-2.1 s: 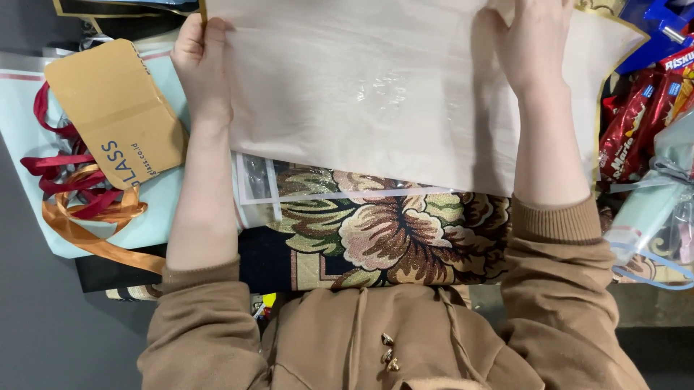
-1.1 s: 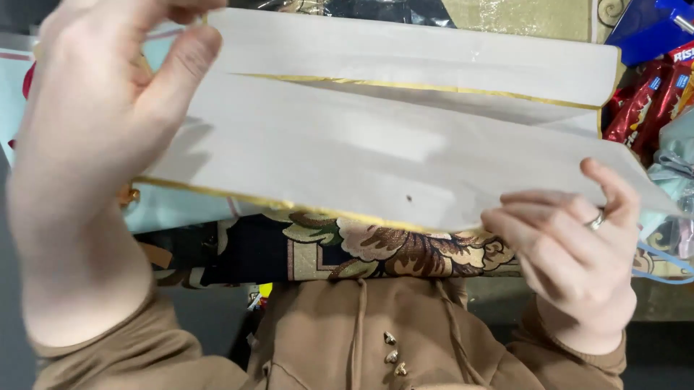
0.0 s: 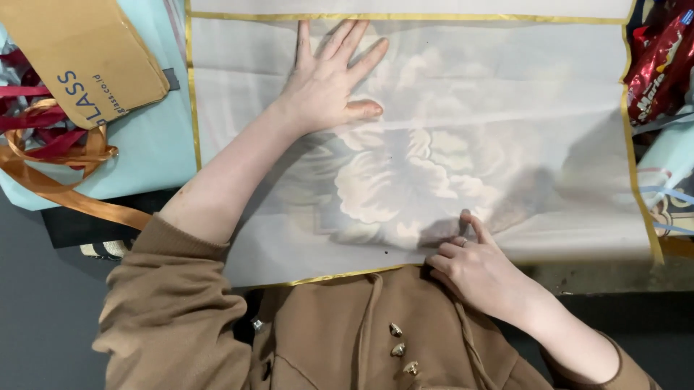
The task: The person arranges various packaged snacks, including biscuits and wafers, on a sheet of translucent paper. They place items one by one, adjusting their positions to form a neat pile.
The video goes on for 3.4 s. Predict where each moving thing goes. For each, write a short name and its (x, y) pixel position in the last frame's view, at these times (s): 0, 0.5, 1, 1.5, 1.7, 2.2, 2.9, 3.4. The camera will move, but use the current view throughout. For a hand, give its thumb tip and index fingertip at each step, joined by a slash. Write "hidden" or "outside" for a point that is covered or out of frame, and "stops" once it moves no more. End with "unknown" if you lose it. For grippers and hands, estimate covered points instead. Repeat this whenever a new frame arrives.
translucent gold-edged wrapping paper: (412, 119) (407, 124) (408, 61) (409, 74) (403, 80) (412, 79) stops
left hand: (383, 111)/(387, 44) (381, 128)/(387, 63) (381, 129)/(385, 65) (383, 131)/(390, 63) (383, 131)/(389, 62) (390, 132)/(393, 65) (382, 100)/(380, 73) (433, 68)/(425, 2)
right hand: (441, 262)/(432, 263) (440, 100)/(439, 95) outside (449, 128)/(473, 68) (505, 205)/(537, 149) (453, 31)/outside (455, 26)/outside (526, 11)/outside

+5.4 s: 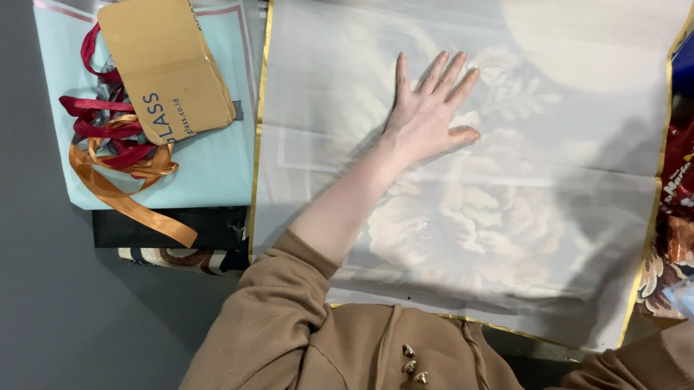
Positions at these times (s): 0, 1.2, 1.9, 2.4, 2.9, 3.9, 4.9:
brown cardboard piece: (166, 67) (224, 116) (199, 71) (519, 118) (452, 146) (454, 147) (449, 153)
wrapped snack bouquet with gray ribbon: (683, 295) (176, 61) stops
left hand: (480, 133)/(477, 69) (481, 139)/(476, 77) (480, 139)/(477, 77) (432, 74)/(457, 61) (448, 81)/(457, 70) (448, 91)/(449, 71) (453, 108)/(453, 62)
right hand: (652, 52)/(661, 54) (236, 124)/(225, 71) (227, 92)/(228, 94) (521, 166)/(514, 154) (439, 145)/(455, 97) (451, 140)/(473, 108) (444, 141)/(465, 111)

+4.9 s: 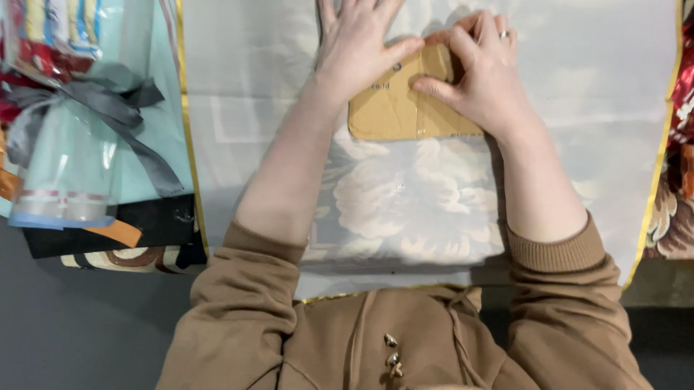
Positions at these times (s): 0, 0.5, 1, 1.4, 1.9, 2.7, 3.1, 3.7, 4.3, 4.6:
brown cardboard piece: (416, 95) (416, 90) (430, 83) (435, 84) (440, 104) stops
red Marie Susu biscuit pack: (684, 92) (684, 92) (684, 92) (684, 92) (684, 92) outside outside (432, 62) (431, 65) (438, 64)
right hand: (409, 80)/(430, 38) (410, 82)/(431, 36) (417, 83)/(440, 25) (422, 81)/(444, 23) outside outside outside (456, 115)/(474, 16) (470, 101)/(476, 34) (484, 100)/(489, 39)

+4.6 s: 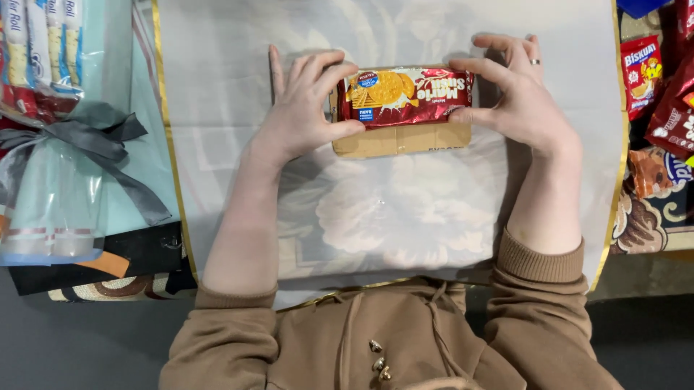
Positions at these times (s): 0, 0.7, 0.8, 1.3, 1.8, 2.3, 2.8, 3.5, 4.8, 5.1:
red Marie Susu biscuit pack: (674, 117) outside outside outside (451, 69) (408, 143) (408, 149) (410, 151) (402, 149) (401, 147)
left hand: (362, 130)/(355, 74) (359, 130)/(354, 76) (359, 130)/(354, 75) (360, 128)/(356, 74) (350, 104)/(356, 70) (352, 107)/(355, 69) (360, 114)/(352, 71) (375, 140)/(376, 87) (359, 136)/(363, 85) (358, 141)/(359, 87)
right hand: (453, 120)/(453, 66) (662, 78)/(668, 58) (667, 92)/(692, 73) outside (502, 77)/(497, 70) (446, 145)/(437, 112) (436, 136)/(436, 116) (447, 137)/(443, 86) (455, 140)/(455, 66) (453, 139)/(449, 74)

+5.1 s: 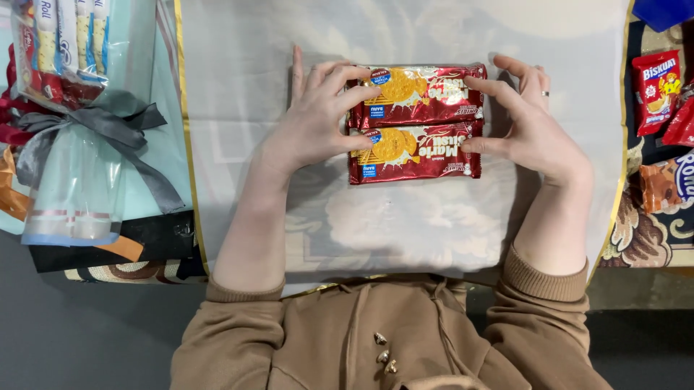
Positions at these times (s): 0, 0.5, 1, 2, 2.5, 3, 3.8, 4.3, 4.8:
red Marie Susu biscuit pack: (414, 153) (413, 153) (416, 156) (433, 156) (445, 153) stops
strip of clear tape: hidden hidden hidden hidden hidden hidden hidden (657, 70) (637, 77)
left hand: (372, 144)/(377, 92) (366, 111)/(384, 82) (374, 109)/(391, 89) (433, 151)/(438, 91) (435, 166)/(444, 103) (438, 169)/(446, 107) (433, 166)/(433, 117) (442, 149)/(422, 124) (635, 38)/(626, 50)
right hand: (465, 147)/(467, 84) (458, 148)/(460, 95) (402, 201)/(406, 148) (408, 193)/(448, 124) (421, 182)/(462, 120) outside outside (652, 92)/(648, 116) (632, 117)/(633, 145)

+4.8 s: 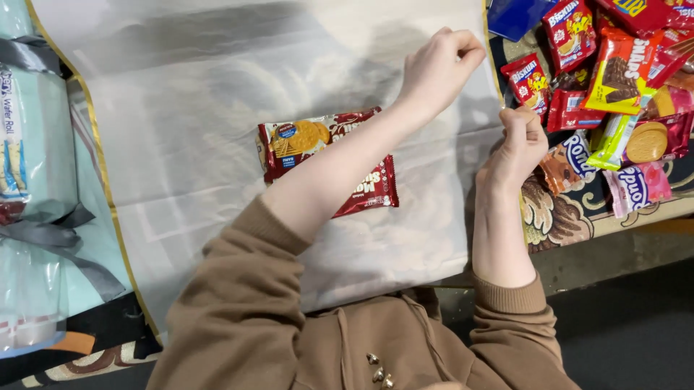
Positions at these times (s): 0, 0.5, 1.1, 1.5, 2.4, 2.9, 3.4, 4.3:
strip of clear tape: (493, 81) (518, 80) (508, 80) (448, 83) (402, 118) (397, 136) (396, 140) (385, 159)
left hand: (478, 52)/(477, 62) outside/(530, 19) (524, 22)/(519, 29) (424, 18)/(402, 3) (364, 82)/(369, 78) (360, 91)/(364, 89) (366, 105)/(371, 96) (366, 94)/(372, 99)
right hand: (504, 114)/(512, 136) (506, 136)/(506, 149) (491, 134)/(494, 143) (468, 143)/(473, 149) (438, 155)/(443, 158) (429, 184)/(435, 191) (420, 178)/(426, 185) (400, 217)/(408, 226)

